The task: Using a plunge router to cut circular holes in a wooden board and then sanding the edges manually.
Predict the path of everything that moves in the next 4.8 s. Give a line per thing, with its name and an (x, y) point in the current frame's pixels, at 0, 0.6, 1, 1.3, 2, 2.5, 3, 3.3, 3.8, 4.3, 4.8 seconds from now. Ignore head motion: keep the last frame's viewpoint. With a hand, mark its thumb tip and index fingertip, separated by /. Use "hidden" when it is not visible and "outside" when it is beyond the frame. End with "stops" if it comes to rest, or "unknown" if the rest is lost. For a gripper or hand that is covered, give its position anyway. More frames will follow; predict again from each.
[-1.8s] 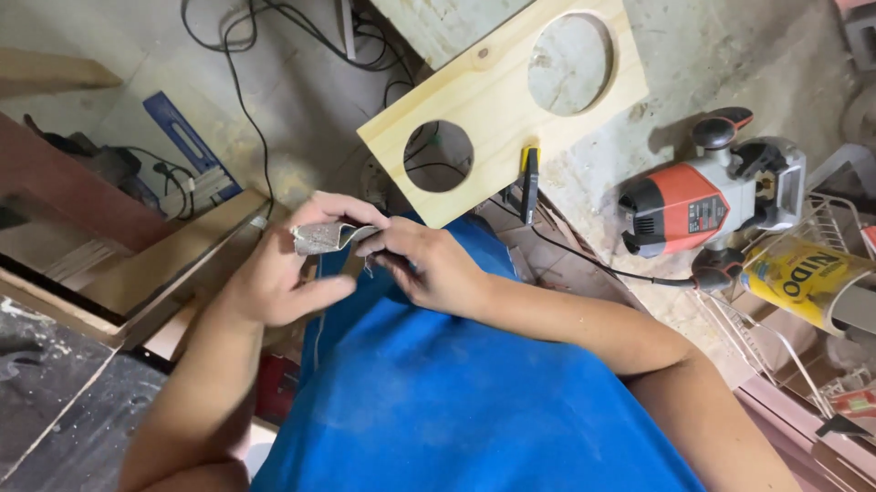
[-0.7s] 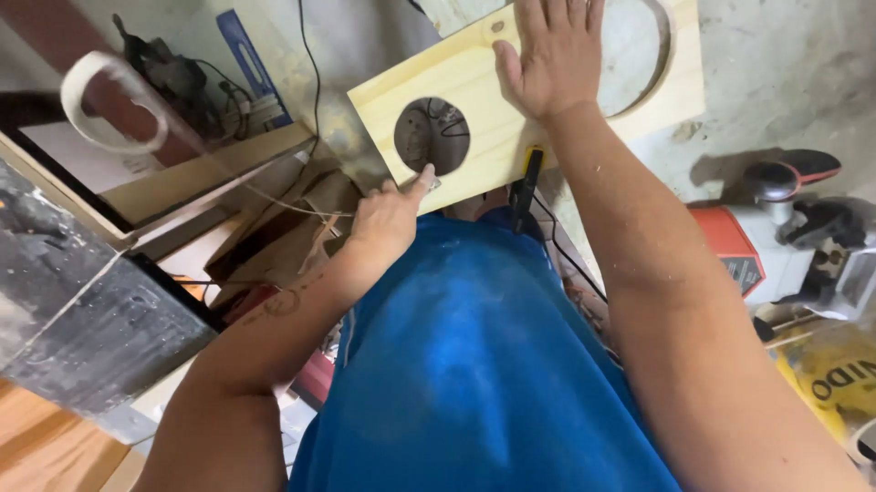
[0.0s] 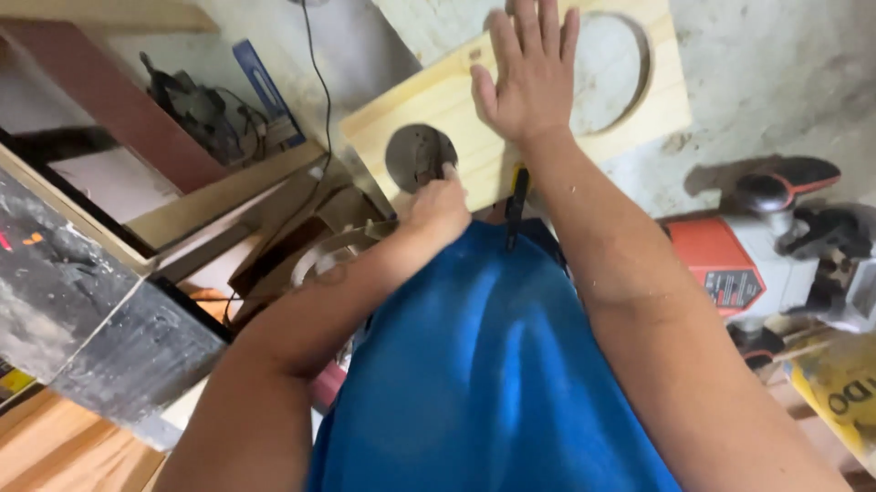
long gray sandpaper strip: (335, 249) (414, 268) (365, 227) (355, 232) (330, 225) (290, 212) (407, 182) (335, 209) (388, 241) (424, 180) (429, 256)
left hand: (455, 205)/(443, 162) (459, 175)/(454, 168) (438, 201)/(446, 167) (430, 204)/(438, 177) (391, 211)/(418, 173) (353, 197)/(403, 158) (390, 206)/(417, 178) (403, 207)/(417, 178) (376, 188)/(399, 167) (404, 213)/(413, 174) (462, 193)/(452, 163)
right hand: (471, 69)/(494, 6) (474, 63)/(493, 15) (481, 48)/outside (477, 56)/(493, 2) (479, 65)/outside (482, 64)/(499, 4) (475, 63)/(492, 10) (476, 69)/(497, 5) (476, 69)/(497, 5) (478, 65)/outside (476, 59)/outside

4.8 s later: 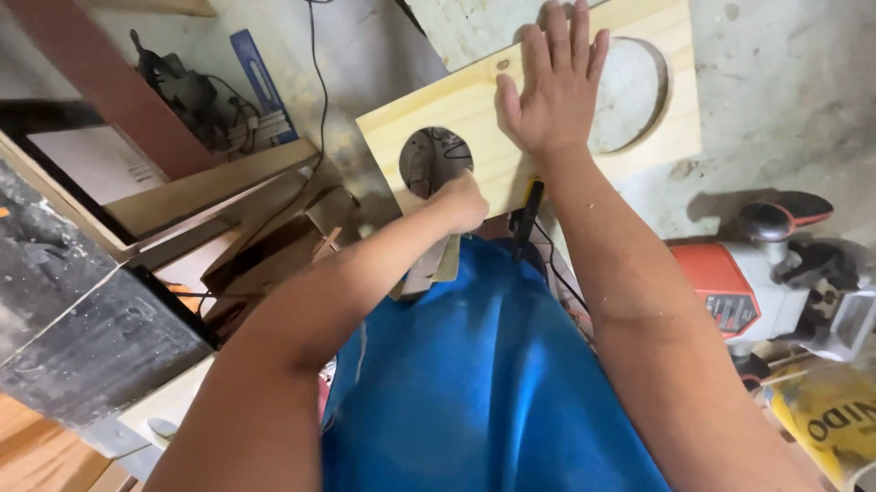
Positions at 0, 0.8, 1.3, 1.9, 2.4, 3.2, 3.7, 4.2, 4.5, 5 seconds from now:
long gray sandpaper strip: (433, 264) (429, 266) (437, 252) (442, 199) (427, 266) (397, 282) (414, 285) (413, 283) (327, 231) (423, 271)
left hand: (472, 203)/(461, 173) (450, 220)/(460, 168) (469, 182)/(469, 168) (424, 223)/(437, 181) (474, 188)/(460, 166) (454, 214)/(459, 179) (454, 223)/(461, 181) (466, 201)/(461, 171) (398, 210)/(418, 171) (477, 184)/(468, 175)

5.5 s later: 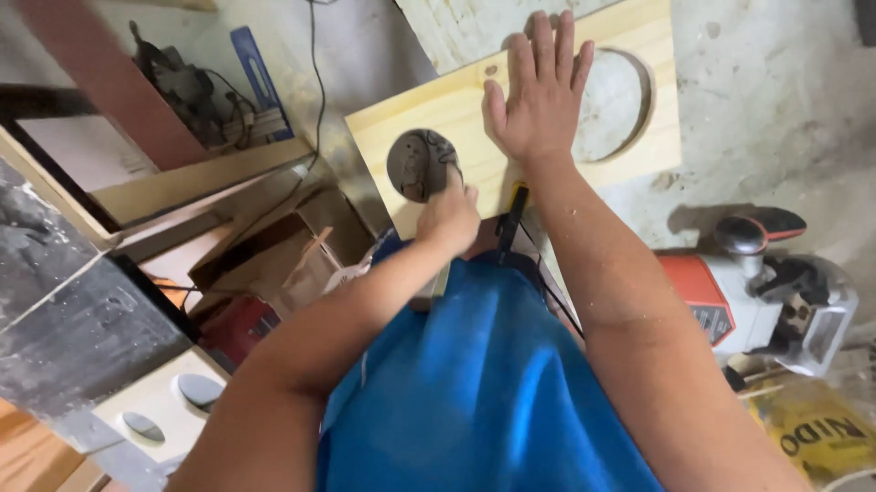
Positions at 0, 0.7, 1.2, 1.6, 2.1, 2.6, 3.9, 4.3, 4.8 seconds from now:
long gray sandpaper strip: (435, 284) (468, 286) (461, 292) (456, 295) (429, 297) (441, 285) (382, 264) (387, 178) (368, 144)
left hand: (468, 185)/(451, 165) (482, 201)/(446, 162) (481, 186)/(445, 154) (473, 223)/(452, 170) (417, 208)/(399, 166) (466, 197)/(448, 174) (377, 201)/(400, 185) (359, 194)/(392, 168) (328, 155)/(355, 127)
right hand: (490, 80)/(516, 24) (490, 84)/(511, 41) (490, 84)/(510, 31) (489, 83)/(513, 36) (491, 84)/(512, 46) (487, 83)/(511, 41) (484, 86)/(505, 45) (485, 82)/(507, 39) (344, 201)/(370, 155)

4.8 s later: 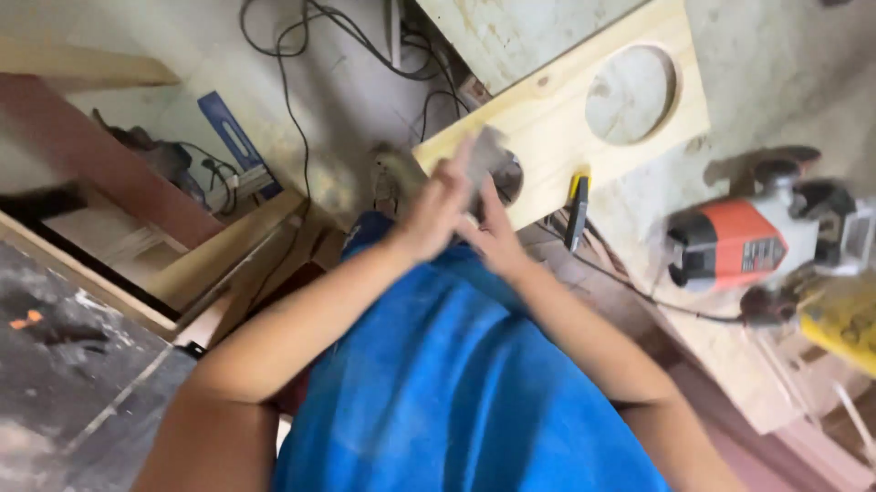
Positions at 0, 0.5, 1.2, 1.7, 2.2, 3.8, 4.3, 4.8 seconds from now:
long gray sandpaper strip: (479, 164) (524, 209) (461, 174) (457, 183) (468, 173) (483, 193) (452, 249) (461, 179)
left hand: (460, 181)/(473, 151) (450, 105)/(443, 95) (607, 114)/(623, 77) unknown
right hand: (457, 222)/(464, 176) (525, 220)/(536, 196) (444, 205)/(470, 161) (451, 196)/(465, 156) (461, 217)/(466, 167) (493, 230)/(486, 191) (452, 190)/(470, 153) (464, 144)/(483, 128)

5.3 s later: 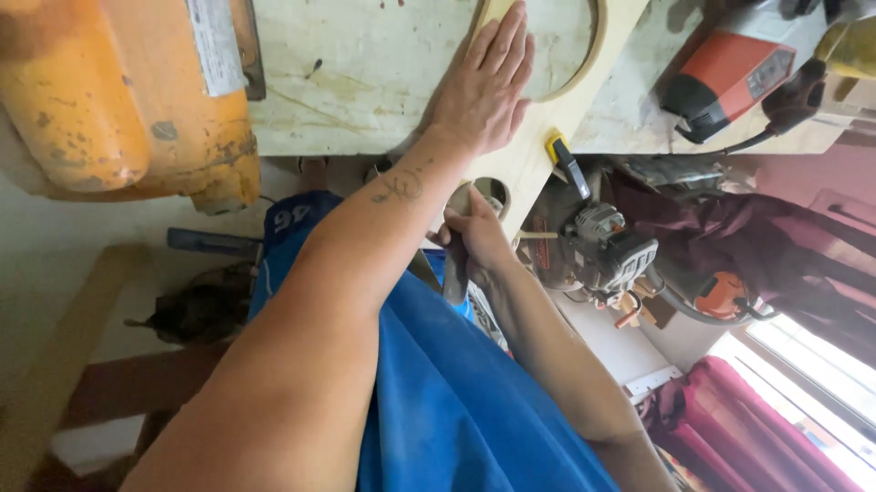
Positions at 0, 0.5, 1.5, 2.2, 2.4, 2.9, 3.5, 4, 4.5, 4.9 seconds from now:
long gray sandpaper strip: (454, 260) (445, 255) (444, 259) (457, 306) (454, 302) (461, 288) (450, 266) (582, 263) (433, 219) (340, 280)
left hand: (536, 103)/(537, 33) (539, 103)/(539, 35) (537, 105)/(538, 36) (534, 108)/(535, 41) (536, 108)/(537, 40) (533, 109)/(533, 41) (533, 108)/(532, 44) (556, 208)/(554, 161) (441, 238)/(436, 219) (441, 254)/(463, 226)
right hand: (445, 216)/(449, 197) (447, 203)/(458, 188) (448, 205)/(460, 188) (443, 250)/(446, 203) (449, 250)/(439, 215) (443, 259)/(441, 212) (430, 260)/(439, 222) (549, 271)/(556, 260) (416, 264)/(448, 221) (525, 151)/(547, 121)

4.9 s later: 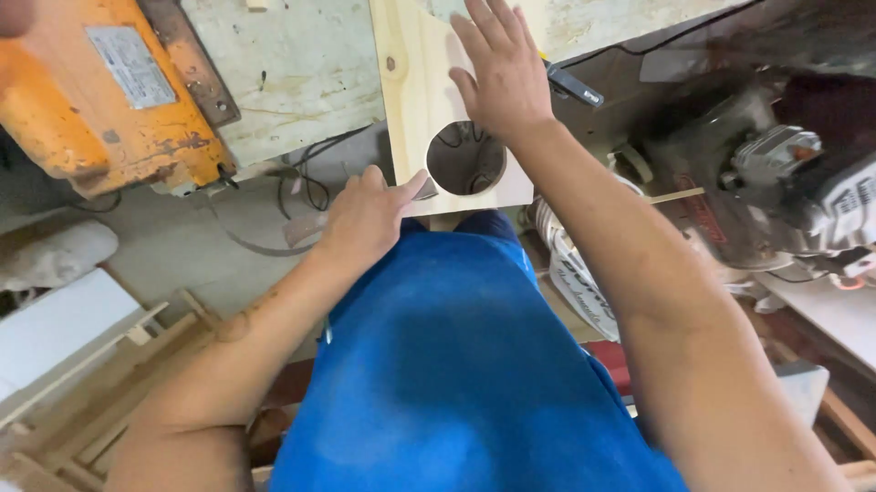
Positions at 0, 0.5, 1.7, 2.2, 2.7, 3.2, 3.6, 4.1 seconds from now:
long gray sandpaper strip: (294, 232) (305, 218) (352, 176) (355, 191) (365, 214) (363, 212) (349, 183) (363, 208)
left hand: (399, 199)/(422, 167) (428, 196)/(447, 173) (438, 200)/(445, 172) (434, 204)/(446, 176) (447, 198)/(448, 175) (443, 198)/(444, 175) (439, 195)/(444, 173) (443, 206)/(456, 179)
right hand: (456, 67)/(455, 23) (429, 101)/outside (434, 112)/outside (436, 114)/outside stops

